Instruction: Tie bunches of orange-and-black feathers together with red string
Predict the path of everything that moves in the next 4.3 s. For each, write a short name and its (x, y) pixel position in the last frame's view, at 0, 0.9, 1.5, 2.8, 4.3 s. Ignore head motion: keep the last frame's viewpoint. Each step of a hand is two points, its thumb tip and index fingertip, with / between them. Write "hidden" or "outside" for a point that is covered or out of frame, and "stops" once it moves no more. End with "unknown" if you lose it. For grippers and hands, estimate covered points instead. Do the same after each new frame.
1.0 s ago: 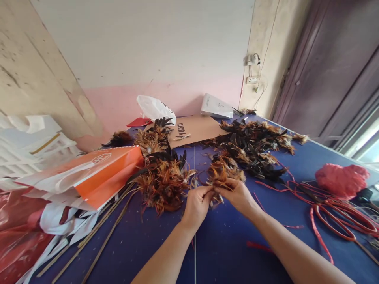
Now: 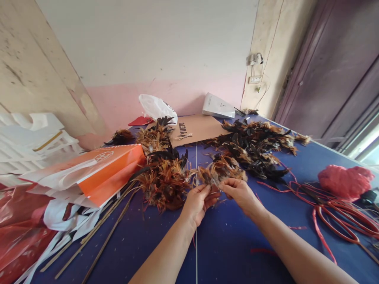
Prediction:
orange-and-black feather bunch: (208, 181) (215, 182) (187, 169) (209, 178) (193, 173)
left hand: (213, 185)/(215, 186) (219, 190)/(221, 194) (193, 174)/(195, 173) (210, 185)/(213, 186) (199, 180)/(201, 178)
right hand: (220, 185)/(220, 189) (219, 188)/(220, 190) (217, 193)/(213, 191) (219, 186)/(218, 186) (219, 186)/(216, 179)

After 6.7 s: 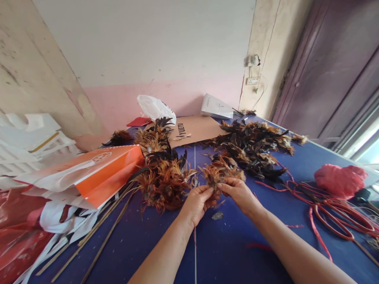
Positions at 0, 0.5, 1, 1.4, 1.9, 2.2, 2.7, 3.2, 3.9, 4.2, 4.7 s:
orange-and-black feather bunch: (213, 180) (214, 180) (219, 180) (220, 178) (220, 177) (213, 177) (210, 181) (181, 169) (186, 168) (187, 167) (195, 168)
short piece of red string: (195, 236) (195, 236) (195, 236) (195, 236) (195, 236) (195, 236) (195, 236) (195, 236) (195, 236) (191, 231) (209, 190)
left hand: (215, 188)/(217, 188) (218, 190)/(218, 192) (220, 194)/(222, 199) (221, 195)/(227, 199) (221, 192)/(222, 200) (214, 187)/(218, 189) (215, 189)/(217, 191) (190, 173)/(191, 173) (193, 175)/(195, 174) (194, 175)/(196, 175) (201, 179)/(206, 179)
right hand: (218, 184)/(219, 189) (216, 185)/(219, 190) (219, 190)/(222, 193) (218, 190)/(220, 196) (216, 187)/(216, 190) (215, 189)/(213, 185) (216, 193)/(216, 191) (203, 217)/(197, 215) (207, 208)/(206, 209) (203, 224)/(203, 229) (217, 187)/(220, 190)

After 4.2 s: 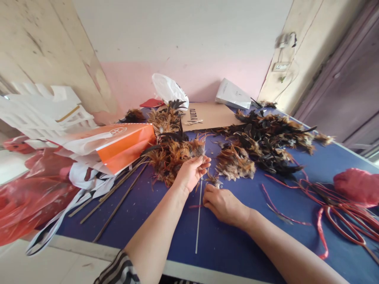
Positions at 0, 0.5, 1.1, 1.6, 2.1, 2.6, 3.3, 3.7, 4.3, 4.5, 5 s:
orange-and-black feather bunch: (198, 149) (207, 150) (220, 162) (221, 166) (219, 168) (227, 183) (240, 187) (222, 161) (240, 186) (233, 164) (224, 173)
short piece of red string: (197, 206) (220, 172) hidden hidden hidden hidden hidden hidden hidden hidden hidden
left hand: (204, 158)/(206, 158) (212, 161)/(216, 163) (220, 172)/(222, 175) (223, 175)/(221, 183) (218, 176)/(215, 183) (226, 191)/(221, 199) (232, 193)/(231, 198) (221, 169)/(218, 169) (231, 188)/(229, 190) (225, 172)/(221, 174) (218, 178)/(222, 182)
right hand: (207, 203)/(207, 207) (226, 172)/(228, 176) (223, 174)/(225, 176) (224, 175)/(225, 174) (225, 178)/(222, 181) (226, 179)/(224, 183) (229, 179)/(230, 184) (225, 176)/(222, 180) (231, 178)/(230, 183) (228, 175)/(227, 182) (224, 180)/(224, 186)

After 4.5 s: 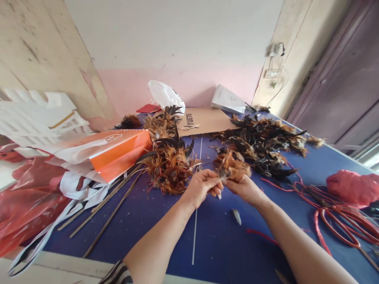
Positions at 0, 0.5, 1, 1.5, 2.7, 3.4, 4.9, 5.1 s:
orange-and-black feather bunch: (229, 170) (220, 178) (235, 193) (220, 171) (218, 182) (221, 183) (218, 182) (218, 182)
left hand: (220, 178)/(217, 180) (215, 183)/(219, 187) (223, 191)/(220, 191) (214, 179)/(213, 179) (215, 185)/(215, 180) (220, 184)/(220, 183) (223, 186)/(221, 187) (220, 183)/(217, 184)
right hand: (224, 181)/(224, 188) (221, 186)/(221, 192) (224, 184)/(223, 189) (222, 183)/(217, 184) (224, 183)/(223, 187) (223, 184)/(224, 189) (220, 181)/(220, 184) (222, 180)/(218, 178)

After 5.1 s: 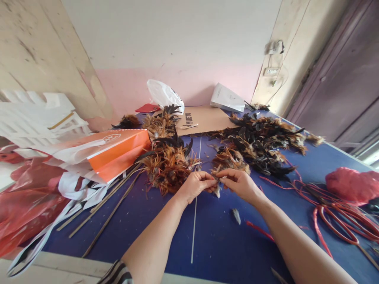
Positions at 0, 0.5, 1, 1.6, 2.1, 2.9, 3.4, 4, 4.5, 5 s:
left hand: (218, 182)/(215, 183) (218, 183)/(216, 184) (219, 185)/(217, 186) (218, 185)/(216, 185) (216, 184)/(213, 183) (215, 184)/(216, 183) (214, 178)/(218, 178) (211, 178)/(216, 180) (209, 177)/(211, 179) (215, 177)/(211, 180)
right hand: (221, 179)/(217, 177) (220, 182)/(215, 182) (220, 183)/(215, 183) (220, 183)/(215, 184) (221, 184)/(218, 187) (220, 184)/(214, 180) (219, 181)/(213, 178) (225, 175)/(222, 177) (222, 177)/(220, 177) (225, 175)/(224, 179)

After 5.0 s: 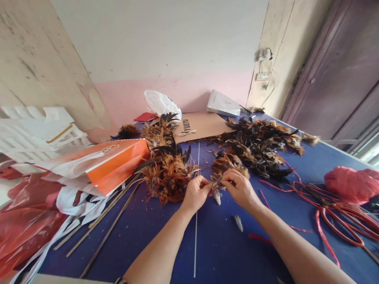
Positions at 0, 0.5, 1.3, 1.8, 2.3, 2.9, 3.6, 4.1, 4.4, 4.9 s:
orange-and-black feather bunch: (216, 184) (204, 168) (187, 170) stops
orange-and-black feather bunch: hidden hidden hidden hidden (225, 173) (217, 178) (214, 178) (215, 180) stops
left hand: (214, 184)/(211, 187) (203, 177)/(200, 178) (206, 180)/(209, 180) (209, 182)/(213, 183) (210, 183)/(212, 185) (219, 182)/(225, 185) (215, 179)/(217, 183) (221, 185)/(223, 191) (223, 187)/(225, 190) (216, 184)/(218, 185)
right hand: (224, 181)/(223, 185) (223, 182)/(218, 182) (242, 169)/(240, 170) (228, 178)/(231, 177) (231, 176)/(232, 179) (226, 180)/(225, 182) (223, 178)/(221, 179) (220, 180)/(222, 186) (220, 181)/(222, 187) (217, 190)/(216, 185)

